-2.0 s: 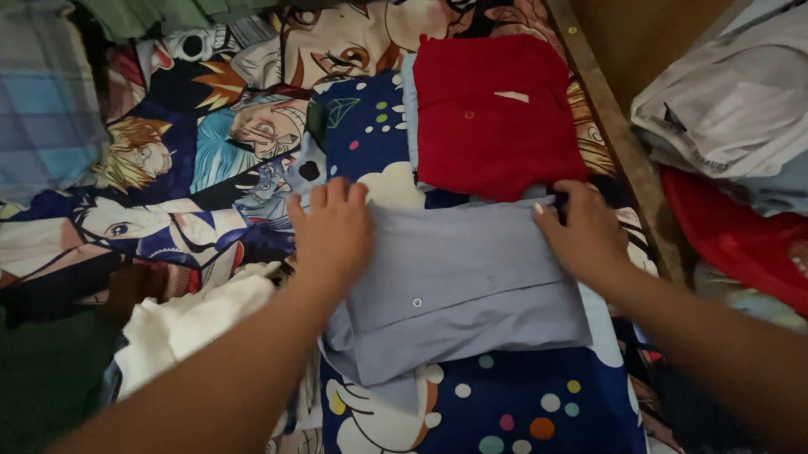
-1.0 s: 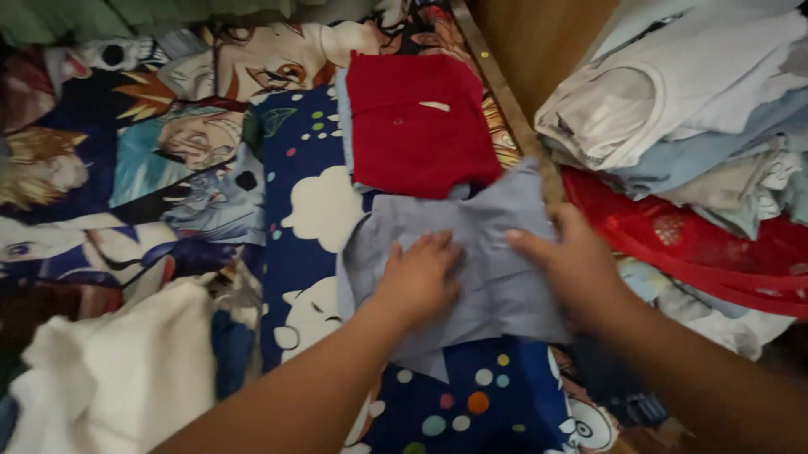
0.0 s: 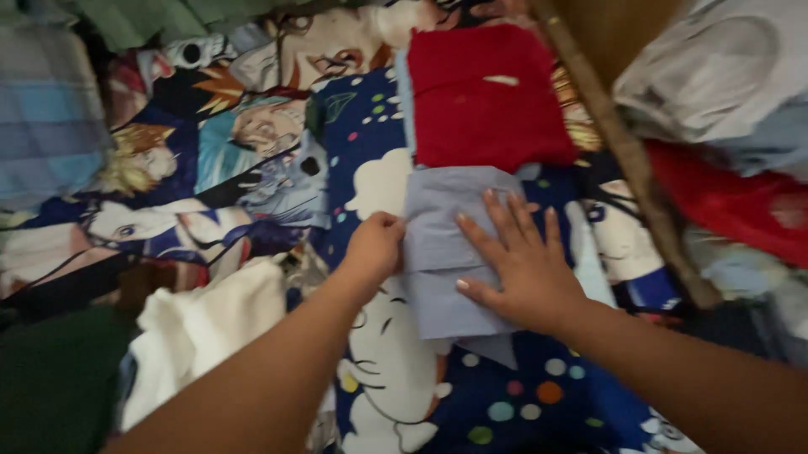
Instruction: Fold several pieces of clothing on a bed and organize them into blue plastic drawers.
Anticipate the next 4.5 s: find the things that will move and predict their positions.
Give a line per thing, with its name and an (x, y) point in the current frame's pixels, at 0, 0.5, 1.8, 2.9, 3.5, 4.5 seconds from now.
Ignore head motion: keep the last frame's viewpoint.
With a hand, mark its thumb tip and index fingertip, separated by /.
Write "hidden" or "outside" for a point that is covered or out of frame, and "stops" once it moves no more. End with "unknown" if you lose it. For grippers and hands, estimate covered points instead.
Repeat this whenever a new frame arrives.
lavender-blue collared shirt: (461, 252) (471, 238) hidden hidden hidden hidden
left hand: (403, 227)/(402, 226) (478, 254)/(473, 197) unknown

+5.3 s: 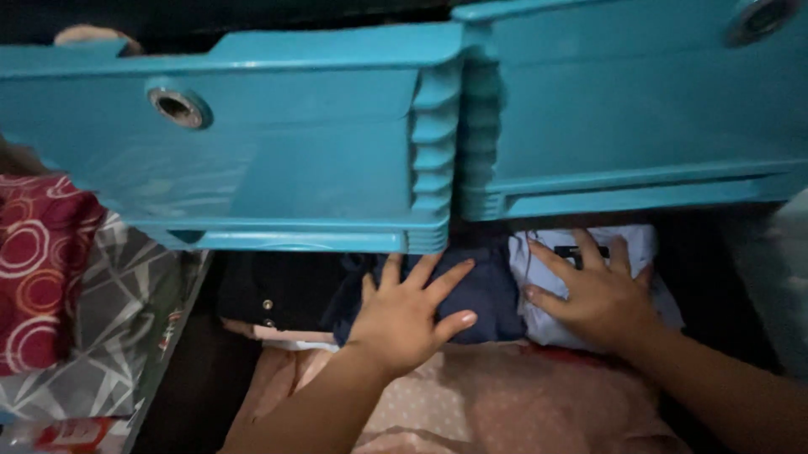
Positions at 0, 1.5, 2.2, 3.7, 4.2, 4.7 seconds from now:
lavender-blue collared shirt: (587, 280) (617, 290) stops
left hand: (471, 320)/(464, 264) (376, 315)/(379, 254) (364, 310)/(371, 248) (499, 371)/(507, 289) (510, 392)/(517, 304) (500, 280)/(526, 205)
right hand: (530, 299)/(535, 246) (394, 303)/(405, 247) (408, 289)/(407, 241) (561, 319)/(601, 253) (558, 306)/(577, 247) (593, 265)/(616, 208)

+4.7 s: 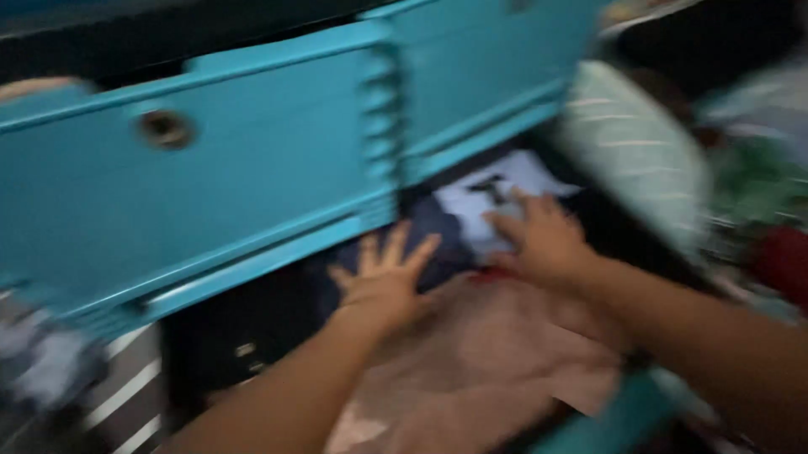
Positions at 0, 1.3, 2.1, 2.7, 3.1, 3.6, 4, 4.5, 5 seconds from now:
red collared shirt: (783, 262) (783, 262) outside hidden hidden hidden hidden hidden outside

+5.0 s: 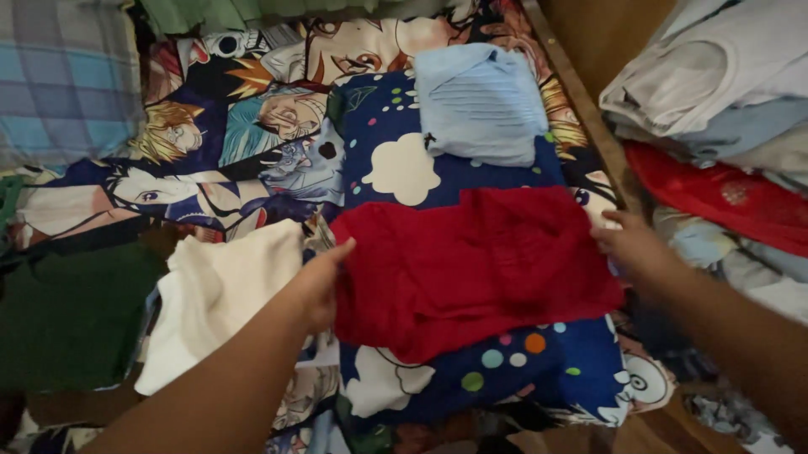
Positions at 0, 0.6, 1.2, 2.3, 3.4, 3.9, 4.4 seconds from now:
red collared shirt: (473, 267) (469, 262) (471, 272) (537, 267) (541, 270) (522, 276) (443, 291)
left hand: (353, 239)/(376, 255) (368, 271)/(364, 263) (437, 254)/(419, 212) (496, 278)/(468, 269) (583, 253)/(595, 238) (539, 245)/(530, 234) (397, 263)/(391, 264)
right hand: (592, 231)/(597, 219) (529, 247)/(529, 212) (566, 241)/(561, 225) (677, 217)/(633, 212) (688, 227)/(642, 223) (645, 209)/(597, 206) (473, 292)/(463, 249)

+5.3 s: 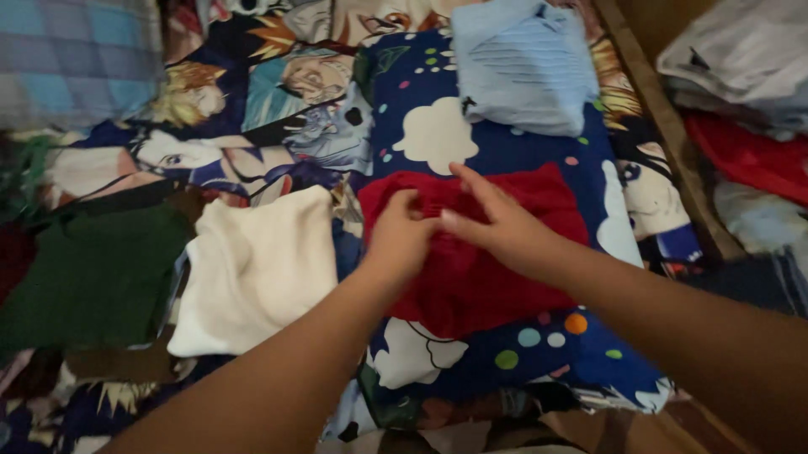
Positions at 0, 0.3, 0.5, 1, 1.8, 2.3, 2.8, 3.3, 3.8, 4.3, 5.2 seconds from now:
red collared shirt: (477, 252) (476, 249) (470, 263) (475, 257) (489, 261) (481, 256) (492, 245) (498, 242) (478, 257) (467, 252) (546, 227)
left hand: (440, 222)/(417, 194) (402, 259)/(379, 244) (378, 286)/(360, 267) (442, 327)/(398, 303) (479, 333)/(442, 315) (431, 279)/(418, 269) (394, 272)/(407, 269) (455, 281)/(412, 250) (400, 303)/(375, 288) (471, 263)/(454, 205) (468, 156)/(459, 150)
right hand: (444, 232)/(447, 170) (404, 242)/(424, 178) (418, 232)/(406, 172) (444, 215)/(419, 178) (530, 234)/(486, 249) (505, 240)/(460, 249) (463, 279)/(405, 266) (455, 198)/(418, 146) (399, 186)/(391, 176) (532, 198)/(562, 171) (638, 215)/(639, 214)

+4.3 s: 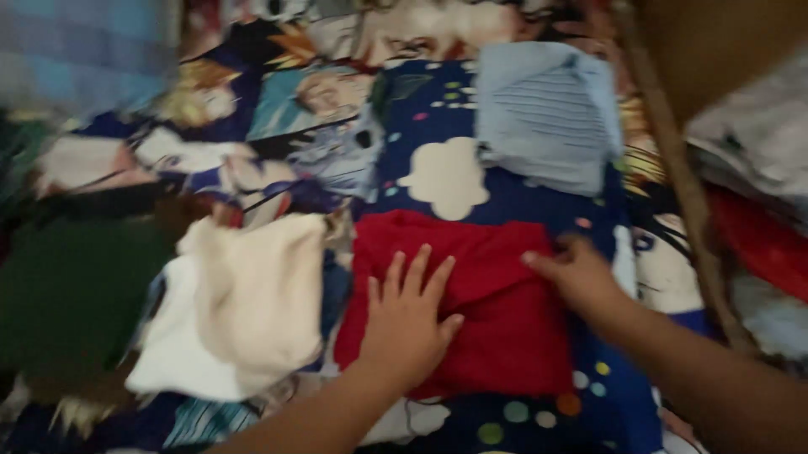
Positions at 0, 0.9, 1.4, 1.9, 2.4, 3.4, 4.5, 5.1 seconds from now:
red collared shirt: (457, 303) (546, 287) (541, 274) (488, 268) (489, 275) (496, 275) (238, 240) outside
left hand: (457, 320)/(449, 254) (474, 201)/(466, 192) (547, 245)/(533, 242) (459, 233)/(457, 229) (468, 226)/(453, 186) (487, 249)/(450, 240) outside/(152, 124) unknown
right hand: (536, 255)/(572, 229) (647, 292)/(650, 287) (602, 264)/(592, 234) (485, 309)/(466, 288) (517, 300)/(522, 252) (516, 244)/(506, 233) (425, 256)/(354, 220) unknown

